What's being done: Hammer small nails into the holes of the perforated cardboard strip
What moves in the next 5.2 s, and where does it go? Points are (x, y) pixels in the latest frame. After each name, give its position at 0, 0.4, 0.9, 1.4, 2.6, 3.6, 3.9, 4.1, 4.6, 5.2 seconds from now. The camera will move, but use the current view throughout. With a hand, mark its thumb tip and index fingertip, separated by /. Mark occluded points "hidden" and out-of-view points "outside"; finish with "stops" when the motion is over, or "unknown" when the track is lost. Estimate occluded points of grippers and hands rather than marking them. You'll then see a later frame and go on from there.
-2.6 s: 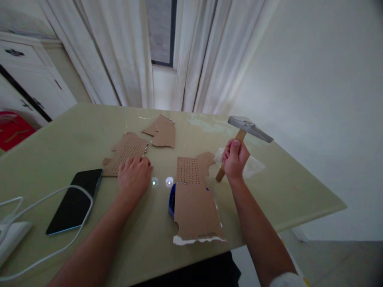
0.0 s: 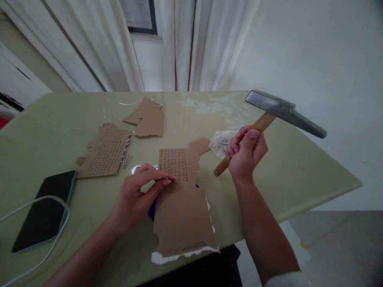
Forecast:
hammer with wooden handle: (262, 124) (261, 123) (259, 123) (258, 123) (255, 123) (217, 168) (203, 172) (201, 169) (207, 162) (199, 177)
small metal nail: (168, 179) (167, 178) (168, 178) (168, 178) (171, 179) (180, 178) (180, 177) (180, 175) (180, 176) hidden
left hand: (166, 177)/(174, 179) (166, 177)/(174, 179) (166, 177)/(174, 178) (166, 177)/(174, 179) (169, 179)/(175, 181) (176, 178)/(180, 180) (176, 178)/(180, 181) (177, 178)/(182, 180) (179, 179)/(183, 179) (182, 184)/(182, 180)
right hand: (257, 126)/(239, 139) (254, 127)/(238, 138) (251, 127)/(236, 139) (251, 127)/(236, 138) (248, 127)/(234, 140) (217, 176)/(222, 189) (203, 181)/(213, 200) (202, 177)/(213, 196) (200, 174)/(213, 194) (201, 180)/(213, 199)

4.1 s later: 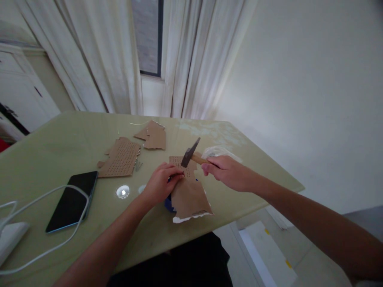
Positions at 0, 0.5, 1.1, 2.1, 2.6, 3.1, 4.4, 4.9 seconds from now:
hammer with wooden handle: (200, 161) (203, 157) (198, 170) (211, 142) (220, 137) (231, 139) stops
small metal nail: hidden hidden hidden hidden hidden (164, 157) (186, 171) (186, 171)
left hand: (181, 174)/(184, 177) (182, 175)/(185, 177) (185, 180)/(184, 178) (166, 163)/(166, 162) (143, 165)/(142, 169) (165, 157)/(162, 156) (187, 170)/(186, 174) (186, 170)/(186, 173)
right hand: (201, 164)/(207, 177) (200, 162)/(207, 176) (199, 171)/(207, 183) (207, 144)/(209, 155) (218, 138)/(213, 146) (230, 139)/(221, 147) (228, 140)/(219, 149) (226, 140)/(219, 149)

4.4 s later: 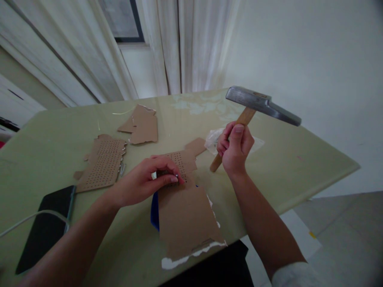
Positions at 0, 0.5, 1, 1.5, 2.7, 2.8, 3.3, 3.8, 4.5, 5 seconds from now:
hammer with wooden handle: (245, 118) (245, 118) (245, 118) (245, 118) (245, 118) (245, 118) (242, 119) (215, 164) (205, 170) (201, 174)
left hand: (178, 176)/(180, 181) (177, 177)/(179, 181) (178, 177)/(180, 181) (179, 178)/(180, 180) (179, 178)/(179, 179) (179, 179)/(179, 179) (179, 181)/(178, 180) (181, 184)/(181, 182) stops
right hand: (242, 122)/(227, 136) (239, 122)/(227, 136) (240, 122)/(227, 136) (241, 122)/(228, 136) (241, 121)/(228, 136) (241, 122)/(227, 136) (238, 122)/(226, 137) (212, 171)/(226, 187) (202, 177)/(219, 196) (202, 178)/(219, 197)

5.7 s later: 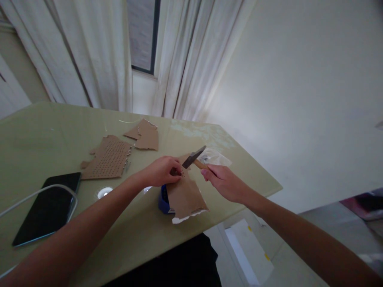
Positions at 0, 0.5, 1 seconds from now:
hammer with wooden handle: (202, 166) (196, 173) (196, 171)
left hand: (177, 177)/(178, 179) (182, 182)/(175, 182) (182, 191)/(179, 178)

